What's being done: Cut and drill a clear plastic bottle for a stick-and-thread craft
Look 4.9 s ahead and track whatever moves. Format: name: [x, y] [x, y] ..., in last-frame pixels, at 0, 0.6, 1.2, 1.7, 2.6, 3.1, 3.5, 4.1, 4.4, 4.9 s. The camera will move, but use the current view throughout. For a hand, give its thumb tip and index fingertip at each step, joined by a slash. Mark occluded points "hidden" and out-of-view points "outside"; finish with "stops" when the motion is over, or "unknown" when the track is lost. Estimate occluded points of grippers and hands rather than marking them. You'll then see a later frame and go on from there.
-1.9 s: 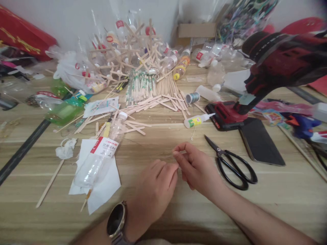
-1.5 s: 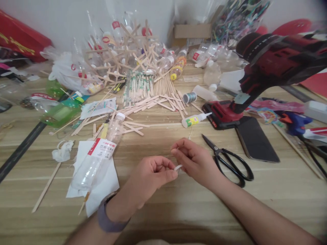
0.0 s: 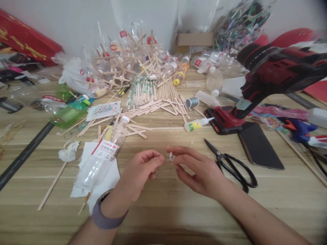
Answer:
small white plastic ring: [171, 157] [171, 163] [172, 163] [170, 162] [170, 164] [171, 165] [171, 167] [174, 167] [170, 166] [171, 158]
left hand: [167, 156]/[163, 164] [171, 162]/[176, 166] [172, 161]/[171, 167] [171, 165]/[168, 170] [165, 165]/[171, 169] [170, 166]/[168, 168] [173, 164]/[166, 167] [170, 164]/[169, 167] [170, 163]/[168, 166] [167, 161]/[166, 165]
right hand: [179, 165]/[173, 169] [175, 163]/[170, 164] [175, 158]/[171, 159] [177, 164]/[172, 168] [176, 163]/[175, 171] [175, 161]/[173, 165] [176, 163]/[171, 166] [178, 160]/[175, 167] [174, 163]/[171, 166] [181, 155]/[179, 162]

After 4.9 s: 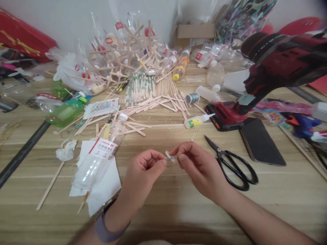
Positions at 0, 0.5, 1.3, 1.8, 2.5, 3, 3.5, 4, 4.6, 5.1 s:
small white plastic ring: [170, 157] [169, 160] [170, 162] [169, 159] [168, 153] [168, 152] [170, 151] [170, 151] [171, 161] [170, 164]
left hand: [167, 159]/[165, 164] [167, 160]/[170, 161] [171, 162]/[170, 164] [165, 161]/[170, 163] [165, 157]/[164, 161] [167, 156]/[166, 158] [161, 159]/[160, 158] [163, 157]/[164, 157] [166, 161]/[170, 160] [169, 165]/[168, 166]
right hand: [180, 154]/[179, 161] [177, 162]/[176, 171] [177, 160]/[178, 169] [177, 163]/[175, 171] [176, 160]/[175, 165] [174, 162]/[171, 166] [176, 158]/[175, 163] [176, 157]/[173, 160] [177, 156]/[171, 157] [175, 160]/[169, 164]

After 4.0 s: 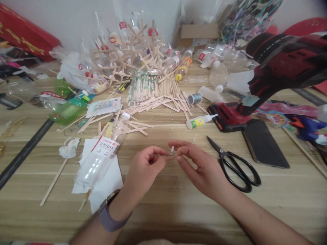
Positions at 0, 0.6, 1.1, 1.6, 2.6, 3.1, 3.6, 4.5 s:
small white plastic ring: [172, 150] [174, 160] [173, 164] [171, 162] [173, 163] stops
left hand: [166, 157]/[166, 157] [168, 161]/[172, 160] [171, 164]/[171, 166] [170, 166]/[166, 169] [174, 166]/[169, 171] [171, 162]/[169, 166] [172, 160]/[168, 166] [171, 158]/[167, 165]
right hand: [178, 156]/[176, 159] [180, 156]/[174, 157] [178, 160]/[172, 163] [174, 164]/[172, 169] [176, 165]/[174, 170] [176, 160]/[173, 163] [174, 164]/[171, 164] [179, 159]/[173, 157]

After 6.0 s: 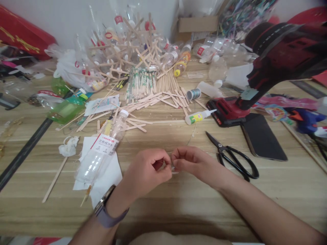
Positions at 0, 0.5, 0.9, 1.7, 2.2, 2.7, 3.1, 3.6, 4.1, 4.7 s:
small white plastic ring: [175, 171] [179, 170] [178, 169] hidden hidden hidden hidden [170, 160] [172, 163] [173, 167]
left hand: [166, 168]/[168, 172] [166, 162]/[170, 171] [168, 158]/[168, 171] [167, 159]/[168, 169] [172, 163]/[173, 166] [172, 163]/[173, 167] [169, 163]/[168, 166] [162, 157]/[167, 165] [167, 156]/[171, 160] [169, 158]/[173, 161]
right hand: [173, 166]/[175, 166] [173, 162]/[176, 167] [171, 161]/[175, 165] [175, 160]/[178, 165] [177, 161]/[179, 166] [175, 159]/[178, 165] [174, 162]/[175, 166] [168, 158]/[174, 161] [169, 161]/[178, 156] [170, 159]/[176, 158]

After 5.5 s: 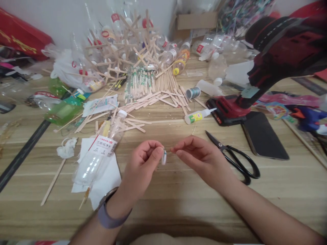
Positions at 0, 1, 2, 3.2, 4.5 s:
small white plastic ring: [164, 157] [168, 157] [166, 161] [167, 150] [172, 151]
left hand: [163, 146]/[162, 152] [169, 149]/[166, 156] [165, 150]/[165, 156] [169, 154]/[172, 157] [165, 156]/[171, 157]
right hand: [175, 151]/[176, 152] [172, 156]/[167, 160] [179, 160]/[174, 166] [178, 152]/[175, 157] [177, 159]/[172, 162]

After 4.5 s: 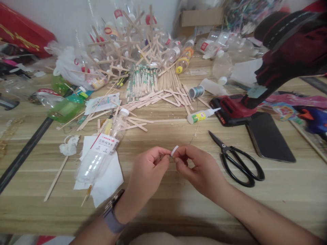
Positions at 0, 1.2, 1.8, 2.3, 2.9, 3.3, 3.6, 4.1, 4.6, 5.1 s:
small white plastic ring: [175, 151] [170, 150] stops
left hand: [167, 156]/[173, 157] [168, 157]/[172, 161] [169, 155]/[171, 159] [169, 156]/[171, 160] [168, 155]/[170, 159] [167, 156]/[171, 158] [167, 157]/[171, 160] [167, 157]/[171, 159] [169, 152]/[169, 158] [169, 149]/[167, 156]
right hand: [180, 159]/[174, 162] [178, 157]/[174, 162] [174, 154]/[175, 157] [178, 157]/[174, 161] [175, 155]/[173, 160] [177, 156]/[174, 160] [177, 156]/[174, 161] [176, 156]/[174, 161] [176, 151]/[176, 156] [178, 149]/[176, 151]

